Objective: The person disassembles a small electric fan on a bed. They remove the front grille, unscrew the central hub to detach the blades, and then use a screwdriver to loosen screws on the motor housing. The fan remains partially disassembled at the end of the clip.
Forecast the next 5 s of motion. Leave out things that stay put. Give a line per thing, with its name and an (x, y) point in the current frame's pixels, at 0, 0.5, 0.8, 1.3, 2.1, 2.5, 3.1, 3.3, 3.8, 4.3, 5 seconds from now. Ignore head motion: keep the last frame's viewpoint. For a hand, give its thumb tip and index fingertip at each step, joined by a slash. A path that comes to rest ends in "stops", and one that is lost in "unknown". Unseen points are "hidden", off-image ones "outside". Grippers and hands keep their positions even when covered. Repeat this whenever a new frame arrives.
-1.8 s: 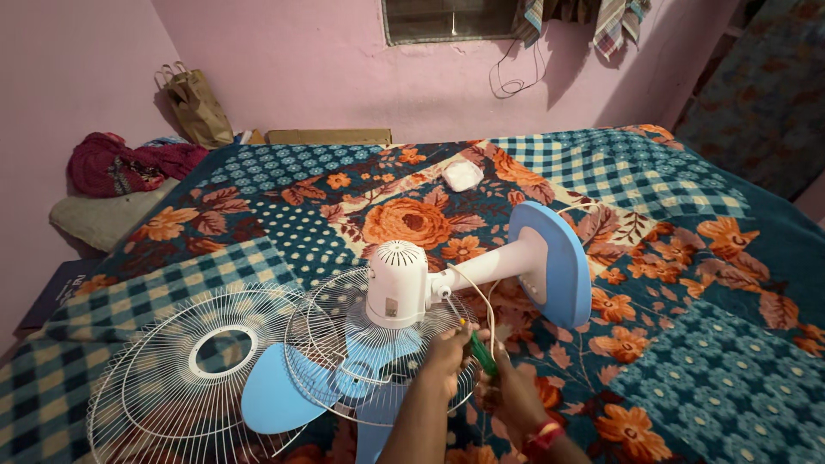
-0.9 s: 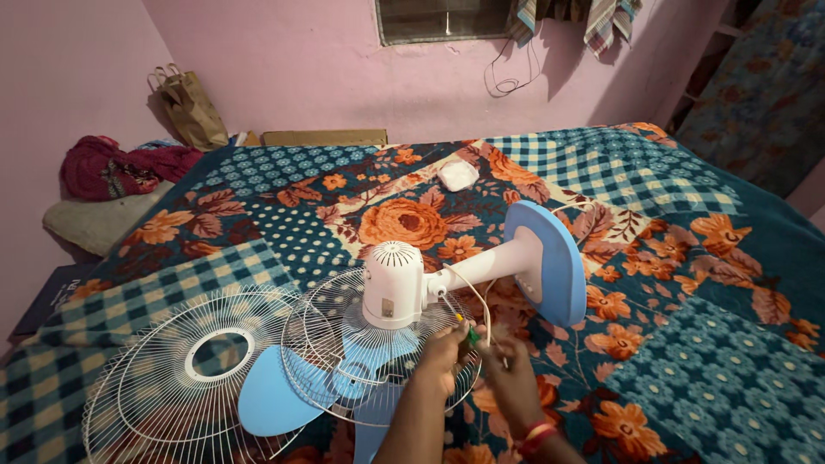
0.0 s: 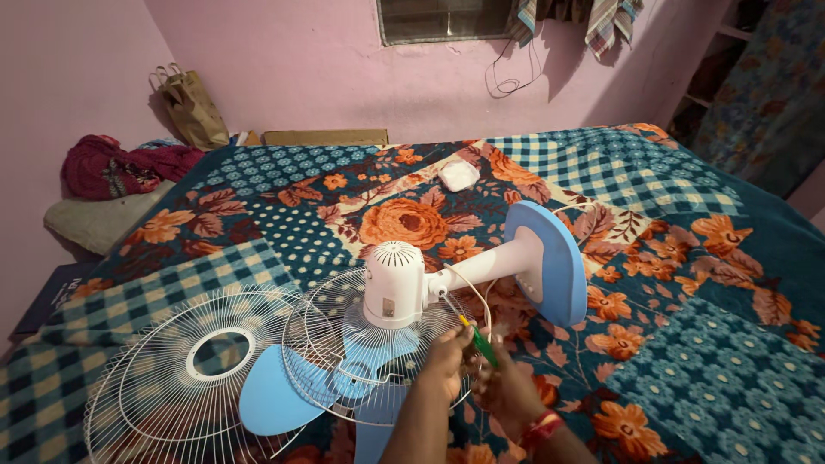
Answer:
white and blue table fan body: (438, 282) (438, 282) (438, 282) (448, 278) (450, 274) (450, 273) (452, 274) (450, 274) (452, 272) (444, 278) (444, 287)
green and yellow screwdriver: (480, 342) (467, 335) (469, 350) (477, 339) (476, 324) (472, 331) (474, 326) (478, 317) (472, 326) (530, 366) (535, 386)
left hand: (467, 330)/(475, 329) (466, 323)/(465, 336) (459, 332)/(468, 334) (440, 298)/(444, 290) (438, 283)/(438, 286) (438, 283)/(440, 286) (440, 284)/(440, 286) (440, 284)/(441, 288) (442, 280)/(441, 284) (445, 289)/(439, 290) (434, 294)/(448, 316)
right hand: (492, 344)/(478, 355) (477, 366)/(462, 334) (480, 360)/(477, 357) (495, 349)/(484, 368) (478, 347)/(484, 330) (485, 336)/(460, 339) (470, 331)/(475, 343) (475, 328)/(484, 323) (472, 337)/(468, 347) (533, 374)/(553, 373) (561, 354)/(577, 364)

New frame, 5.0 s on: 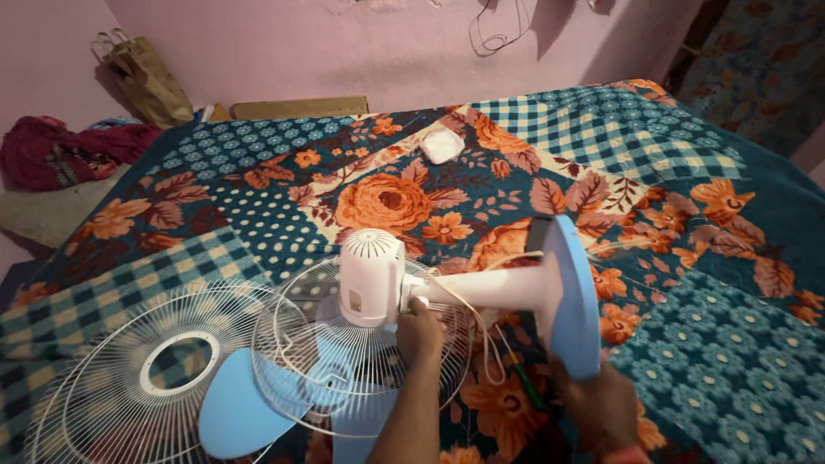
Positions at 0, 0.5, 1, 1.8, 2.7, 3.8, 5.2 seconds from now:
white and blue table fan body: (428, 286) (426, 303) (430, 302) (435, 308) stops
left hand: (416, 295)/(433, 316) (435, 313)/(418, 318) (420, 303)/(438, 321) (434, 319)/(411, 324) (416, 324)/(430, 335) (438, 327)/(420, 320) (422, 315)/(425, 338)
right hand: (554, 357)/(572, 365) (449, 296)/(466, 267) (449, 308)/(480, 285) (455, 318)/(483, 288) (453, 322)/(484, 292) (461, 327)/(479, 293) (465, 342)/(437, 304)

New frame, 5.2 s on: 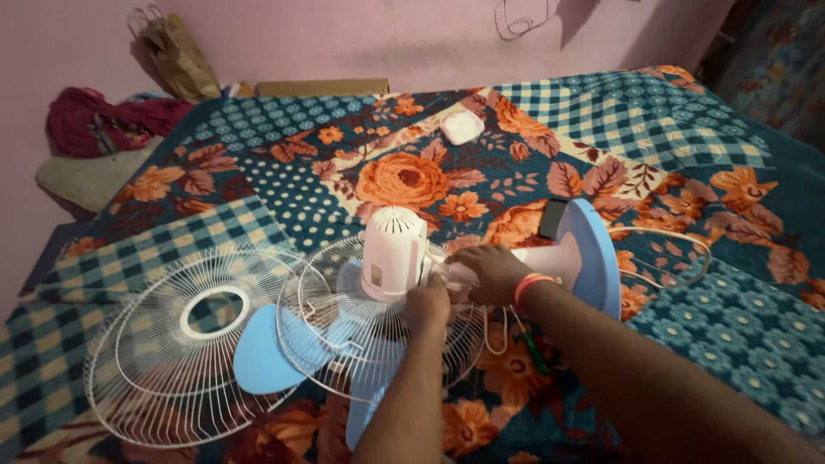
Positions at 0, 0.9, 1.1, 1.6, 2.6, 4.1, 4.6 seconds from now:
left hand: (433, 273)/(436, 295) (451, 282)/(430, 280) (443, 278)/(436, 291) (443, 290)/(437, 274) (441, 276)/(444, 291) (433, 278)/(448, 286) (449, 281)/(438, 285)

